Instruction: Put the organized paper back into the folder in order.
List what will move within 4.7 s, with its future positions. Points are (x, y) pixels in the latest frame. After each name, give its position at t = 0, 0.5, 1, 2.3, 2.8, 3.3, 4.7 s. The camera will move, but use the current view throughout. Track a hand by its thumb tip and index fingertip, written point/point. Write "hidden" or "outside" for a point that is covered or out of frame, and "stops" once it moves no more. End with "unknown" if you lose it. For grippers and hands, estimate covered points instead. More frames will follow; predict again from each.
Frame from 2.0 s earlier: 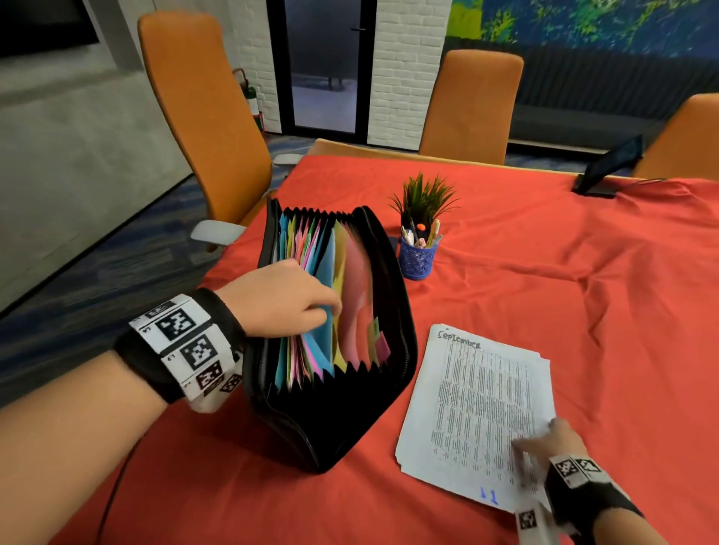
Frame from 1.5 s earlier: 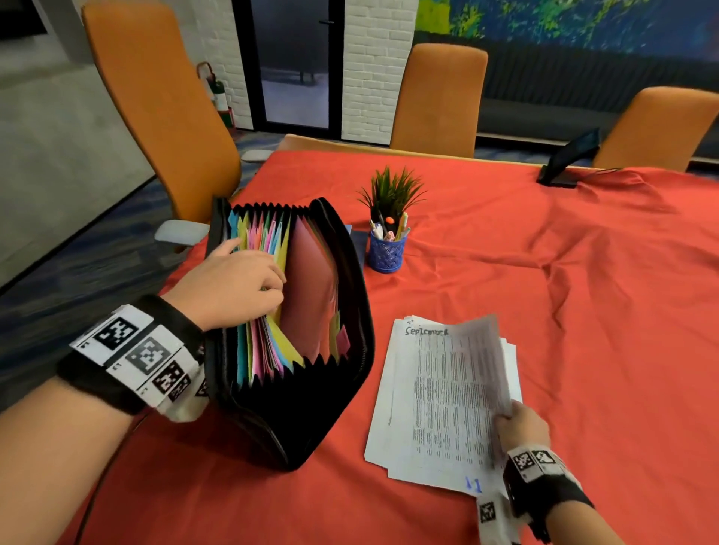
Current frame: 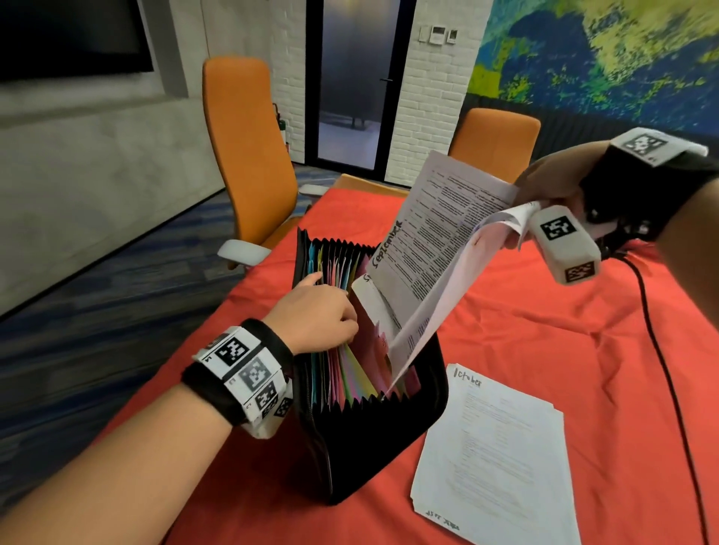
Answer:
black accordion folder: (365, 376) (367, 369) (372, 373) (373, 364) (363, 366) stops
papers labeled September: hidden (459, 241) (416, 262) hidden hidden hidden hidden
papers labeled October: (497, 458) (497, 458) (497, 458) (497, 458) (497, 458) (507, 466) (511, 474)
left hand: (351, 317)/(346, 341) (350, 319)/(346, 341) (358, 322)/(352, 340) (357, 324)/(342, 340) (369, 335)/(415, 323) (371, 338)/(414, 334) (358, 329)/(350, 335)

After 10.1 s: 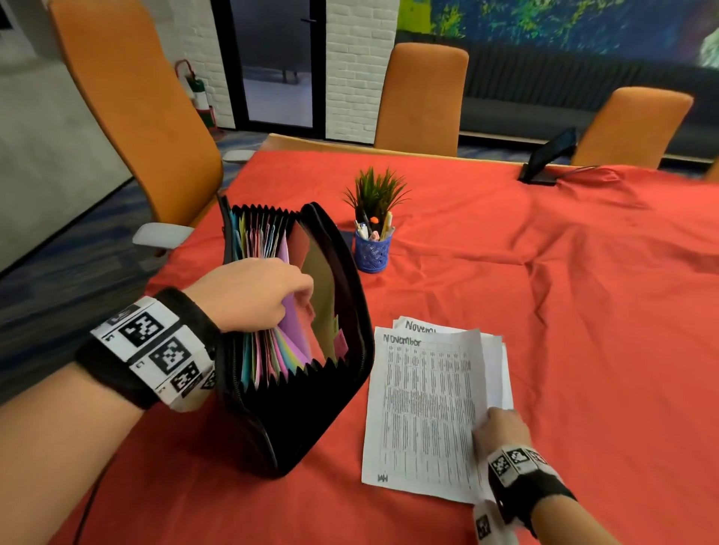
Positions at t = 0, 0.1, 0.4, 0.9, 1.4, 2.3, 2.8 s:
black accordion folder: (294, 337) (296, 336) (289, 337) (288, 336) (279, 343) (284, 347) (286, 337)
papers labeled November: (429, 412) (428, 411) (439, 408) (517, 294) (359, 218) (308, 222) (288, 296)
left hand: (272, 296)/(307, 300) (276, 296)/(305, 304) (273, 298)/(285, 311) (269, 289)/(271, 307) (263, 293)/(266, 302) (258, 301)/(275, 307) (262, 293)/(268, 308)
right hand: (491, 421)/(488, 419) (486, 419)/(483, 415) (495, 424)/(508, 390) (593, 355)/(589, 351) (432, 221)/(452, 195) (311, 141)/(311, 144) (320, 299)/(318, 284)

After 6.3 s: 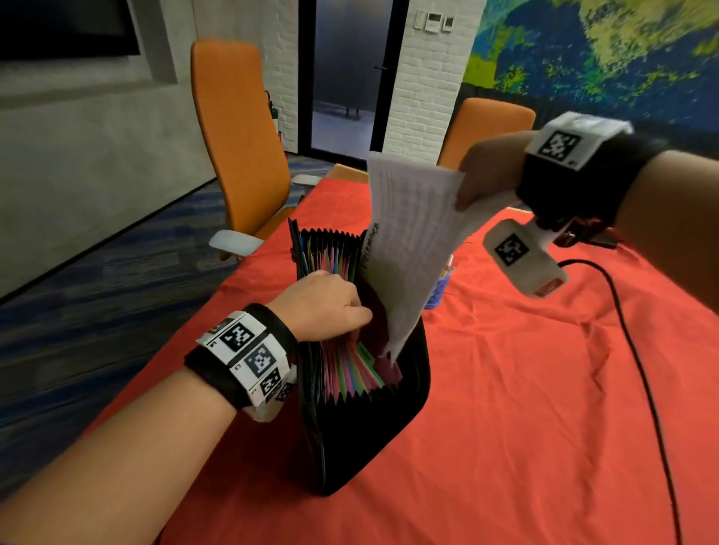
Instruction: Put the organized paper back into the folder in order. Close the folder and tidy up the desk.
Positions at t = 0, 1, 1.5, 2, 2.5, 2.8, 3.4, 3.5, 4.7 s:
black accordion folder: (358, 365) (370, 358) (376, 360) (403, 396) (383, 424) (396, 424) (393, 401) (394, 400) (384, 428)
papers labeled December: (413, 242) (386, 311) hidden hidden hidden hidden hidden hidden hidden
left hand: (372, 307)/(333, 316) (382, 318)/(346, 319) (381, 318)/(348, 334) (319, 388)/(308, 398) (323, 418)/(300, 412) (350, 398)/(332, 380) (342, 368)/(343, 356) (339, 364)/(342, 355) (335, 359)/(341, 359)
right hand: (457, 207)/(462, 201) (389, 321)/(404, 326) (387, 349)/(399, 345) (492, 400)/(460, 409) (484, 485)/(492, 494) (439, 346)/(439, 345) (376, 299)/(363, 297) (374, 298)/(360, 295) (490, 374)/(480, 373)

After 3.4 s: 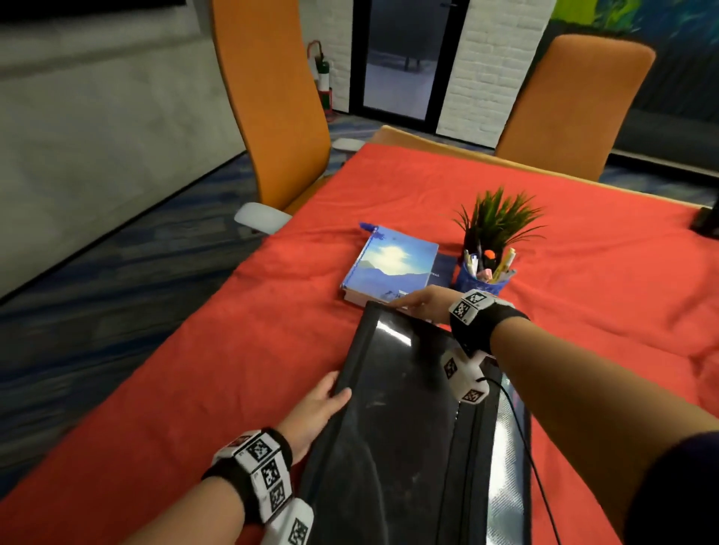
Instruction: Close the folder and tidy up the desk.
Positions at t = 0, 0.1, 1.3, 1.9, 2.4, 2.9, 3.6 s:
black accordion folder: (413, 444) (415, 443) (401, 469) (413, 503) (424, 488) (440, 504) (426, 507)
left hand: (354, 395)/(357, 377) (351, 388)/(356, 375) (349, 377)/(356, 377) (362, 390)/(356, 399) (386, 436)/(380, 389) (386, 453)/(372, 407) (357, 507)/(366, 417)
right hand: (405, 308)/(390, 302) (404, 307)/(387, 300) (549, 421)/(535, 414) outside (544, 524)/(544, 521) outside outside

